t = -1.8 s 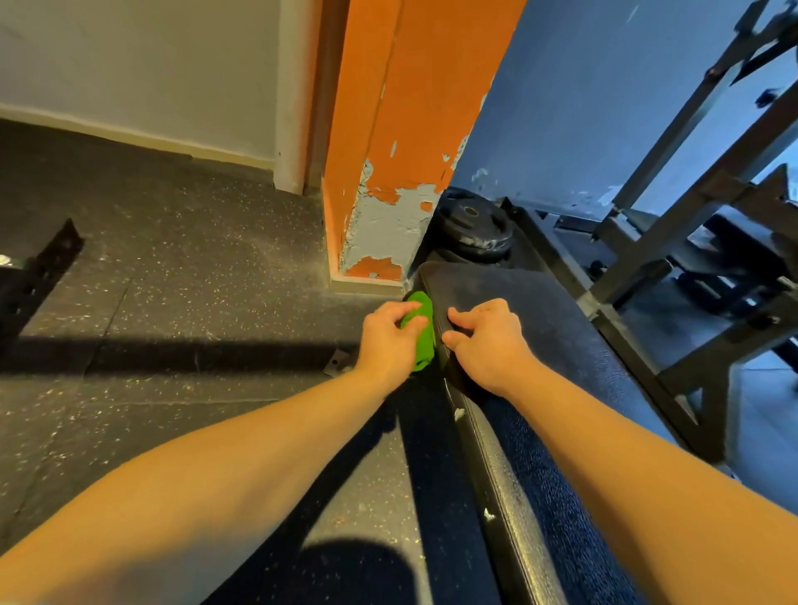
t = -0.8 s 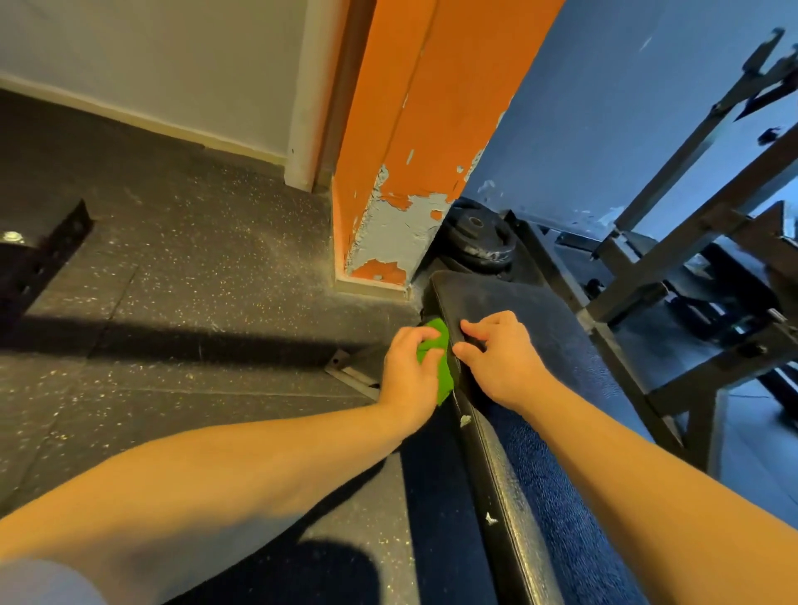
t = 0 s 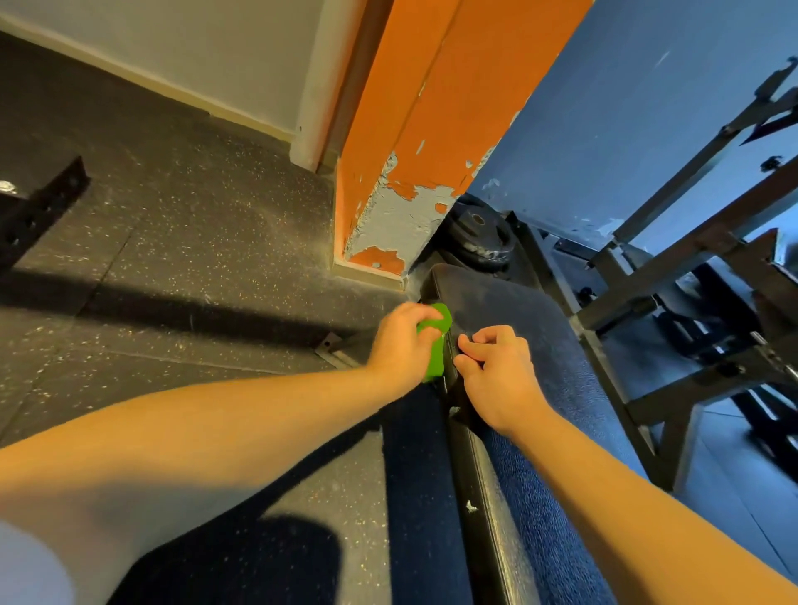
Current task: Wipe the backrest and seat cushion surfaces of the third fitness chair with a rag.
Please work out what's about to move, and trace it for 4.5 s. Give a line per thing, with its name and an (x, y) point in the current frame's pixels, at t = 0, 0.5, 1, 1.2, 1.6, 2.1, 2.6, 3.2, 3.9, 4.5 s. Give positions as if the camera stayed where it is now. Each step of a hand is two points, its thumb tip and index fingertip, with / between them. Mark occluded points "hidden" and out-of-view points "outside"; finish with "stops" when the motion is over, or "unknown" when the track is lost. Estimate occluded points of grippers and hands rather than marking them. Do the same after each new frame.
green and gray rag: (436, 339) (436, 355) (422, 372) (417, 357) (415, 360) (409, 364) (426, 310) (430, 324) (442, 384) (448, 428)
left hand: (432, 325)/(438, 314) (428, 345)/(437, 334) (434, 356)/(439, 343) (415, 342)/(436, 332) (395, 345)/(385, 341) (417, 331)/(419, 334) (431, 311)/(415, 297) (430, 329)/(431, 313) (441, 388)/(448, 370) (443, 432)/(457, 423)
right hand: (461, 351)/(458, 345) (459, 354)/(457, 342) (457, 359)/(461, 330) (434, 367)/(436, 314) (434, 340)/(454, 343) (434, 354)/(437, 348) (465, 367)/(457, 350) (461, 373)/(455, 351) (469, 385)/(468, 364) (468, 386)/(466, 364)

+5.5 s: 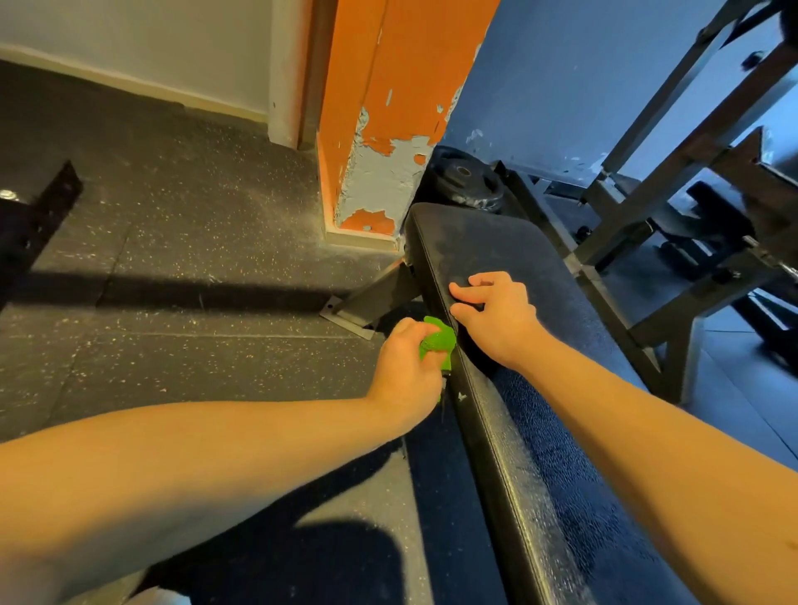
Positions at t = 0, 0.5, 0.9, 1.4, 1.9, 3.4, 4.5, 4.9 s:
green and gray rag: (439, 342) (440, 343) (431, 312) (424, 292) (417, 318) (434, 353) (466, 276) (485, 343)
left hand: (432, 350)/(442, 338) (427, 352)/(442, 342) (421, 321)/(425, 309) (422, 297)/(425, 285) (402, 311)/(410, 299) (436, 339)/(433, 344) (468, 272)/(459, 254) (482, 341)/(489, 329)
right hand: (453, 300)/(451, 284) (453, 298)/(450, 283) (453, 297)/(449, 282) (451, 298)/(451, 281) (467, 318)/(460, 299) (467, 331)/(458, 316) (519, 400)/(498, 407) (517, 412)/(503, 407)

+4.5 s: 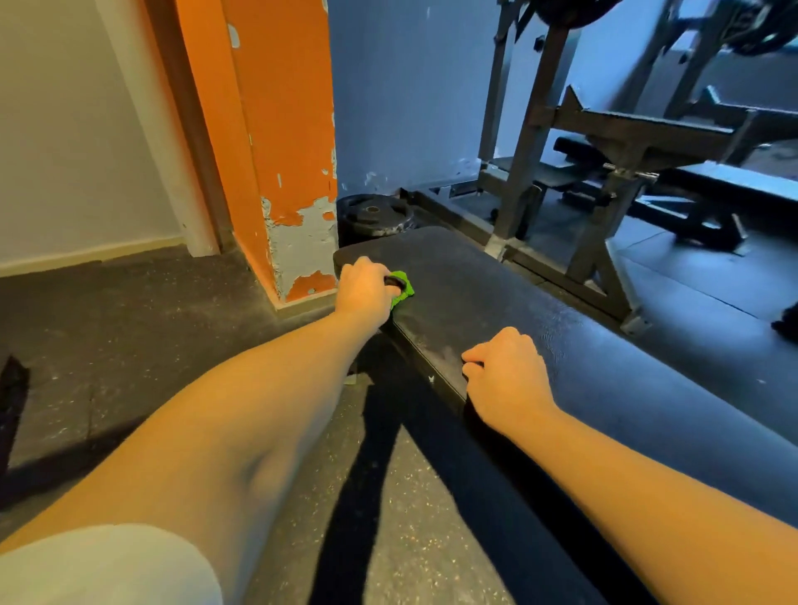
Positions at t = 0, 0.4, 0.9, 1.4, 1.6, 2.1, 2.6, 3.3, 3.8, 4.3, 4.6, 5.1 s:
green and gray rag: (398, 288) (431, 330) (427, 298) (426, 418) (414, 396) (455, 420) (454, 412) (421, 379) (428, 382) (438, 391) (430, 382) (419, 368)
left hand: (396, 284)/(384, 274) (428, 329)/(430, 318) (419, 295)/(414, 287) (425, 405)/(423, 393) (406, 382)/(391, 372) (446, 410)/(439, 391) (443, 410)/(449, 393) (414, 375)/(414, 358) (419, 376)/(424, 360) (425, 383)/(422, 371) (424, 380)/(413, 367) (411, 366)/(401, 355)
right hand: (473, 358)/(462, 372) (476, 369)/(467, 371) (481, 375)/(469, 369) (498, 406)/(486, 409) (491, 418)/(479, 399) (477, 405)/(468, 389) (479, 407)/(467, 407) (475, 405)/(462, 379) stops

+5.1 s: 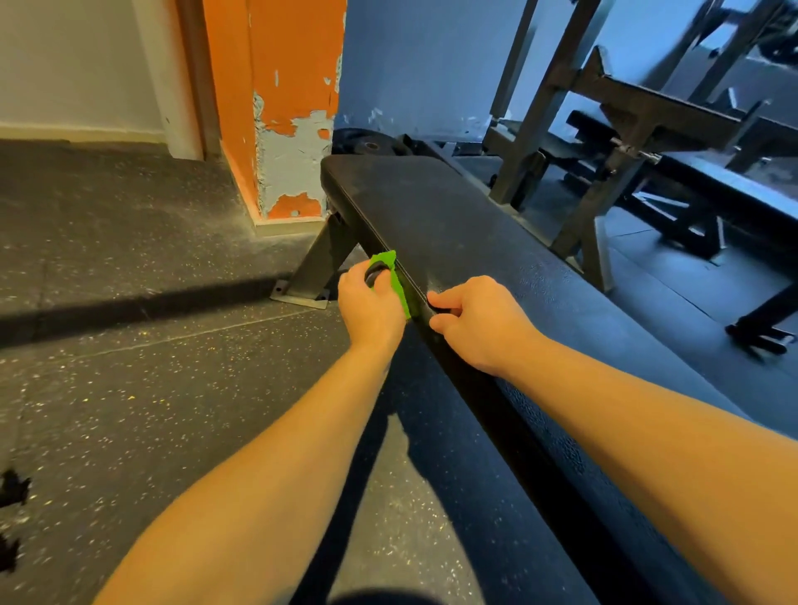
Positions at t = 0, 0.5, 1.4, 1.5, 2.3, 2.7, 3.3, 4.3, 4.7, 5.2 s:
green and gray rag: (389, 274) (441, 347) (420, 267) (457, 286) (506, 412) (479, 431) (479, 418) (493, 415) (503, 448) (418, 466)
left hand: (382, 270)/(374, 260) (431, 341)/(427, 326) (417, 264)/(414, 249) (452, 278)/(449, 263) (495, 413)/(521, 396) (477, 424)/(476, 396) (477, 408)/(477, 383) (487, 407)/(495, 385) (501, 438)/(500, 416) (433, 422)/(439, 420)
right hand: (436, 313)/(428, 291) (518, 350)/(506, 354) (506, 356)/(491, 361) (537, 360)/(512, 366) (543, 419)/(525, 429) (540, 413)/(519, 399) (536, 414)/(515, 397) (542, 413)/(522, 397) (535, 410)/(515, 391) (486, 420)/(469, 384)

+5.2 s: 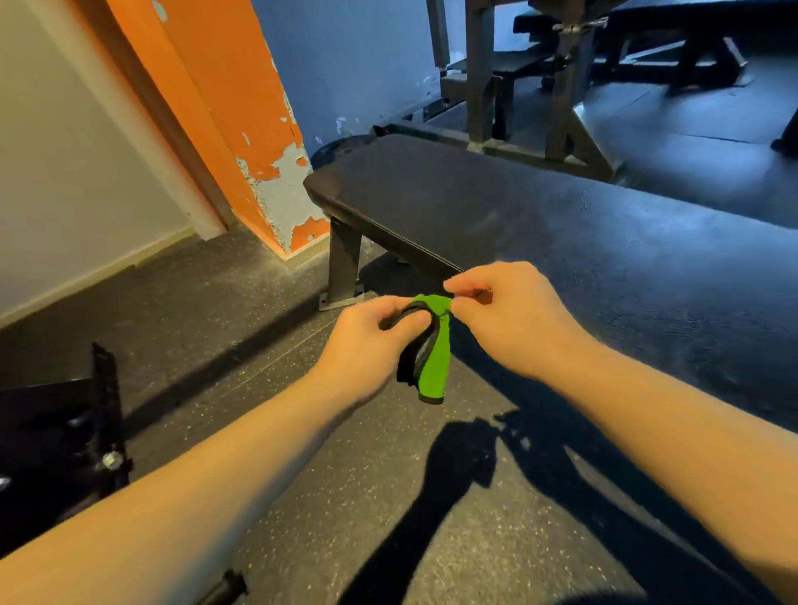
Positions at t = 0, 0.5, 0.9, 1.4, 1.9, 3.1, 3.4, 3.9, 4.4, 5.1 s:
green and gray rag: (428, 344) (415, 411) (404, 415) (410, 433) (413, 439) (413, 474) (420, 455) (410, 424) (409, 433) (431, 396)
left hand: (423, 311)/(431, 310) (412, 359)/(408, 384) (411, 352)/(398, 385) (386, 388)/(385, 405) (418, 393)/(382, 398) (408, 428)/(371, 384) (396, 461)/(392, 447) (400, 389)/(379, 404) (400, 411)/(402, 415) (431, 369)/(434, 381)
right hand: (460, 295)/(443, 279) (432, 403)/(427, 384) (428, 416)/(411, 399) (431, 442)/(430, 424) (443, 433)/(437, 432) (450, 459)/(457, 426) (442, 472)/(452, 472) (425, 410)/(431, 403) (450, 417)/(431, 392) (437, 377)/(441, 356)

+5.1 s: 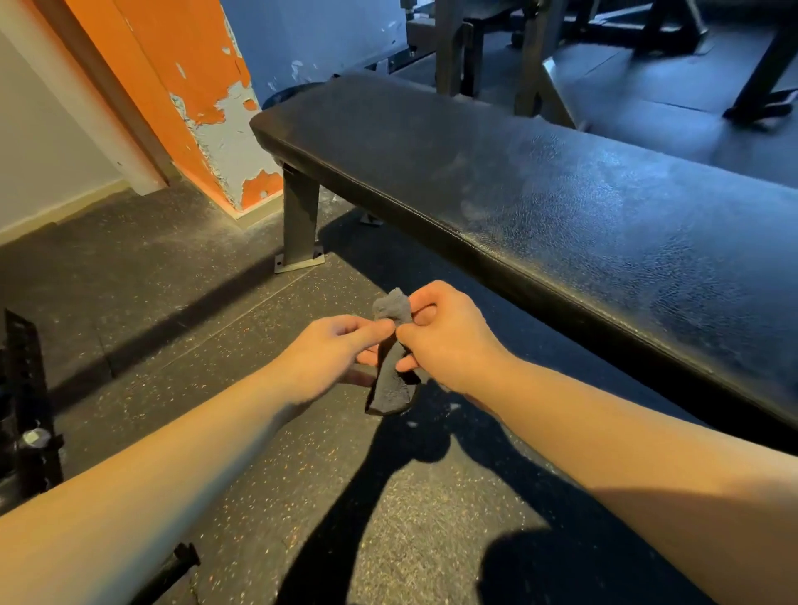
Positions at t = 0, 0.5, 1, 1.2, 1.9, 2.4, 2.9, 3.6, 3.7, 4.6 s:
green and gray rag: (391, 352) (415, 293) (453, 242) (450, 244) (453, 249) (505, 280) (566, 319) (578, 324) (565, 317) (510, 272)
left hand: (392, 323)/(395, 337) (408, 258)/(408, 277) (466, 236)/(448, 233) (455, 241)/(446, 228) (449, 243)/(434, 226) (499, 286)/(503, 265) (559, 333)/(564, 311) (568, 345)/(576, 326) (556, 330)/(566, 316) (504, 284)/(506, 260)
right hand: (398, 332)/(402, 308) (457, 280)/(441, 250) (546, 279)/(538, 263) (544, 284)/(537, 262) (640, 306)/(627, 297) (639, 319)/(623, 306) (639, 324)/(625, 306) (678, 344)/(652, 317) (678, 343)/(654, 318) (673, 349)/(645, 318)

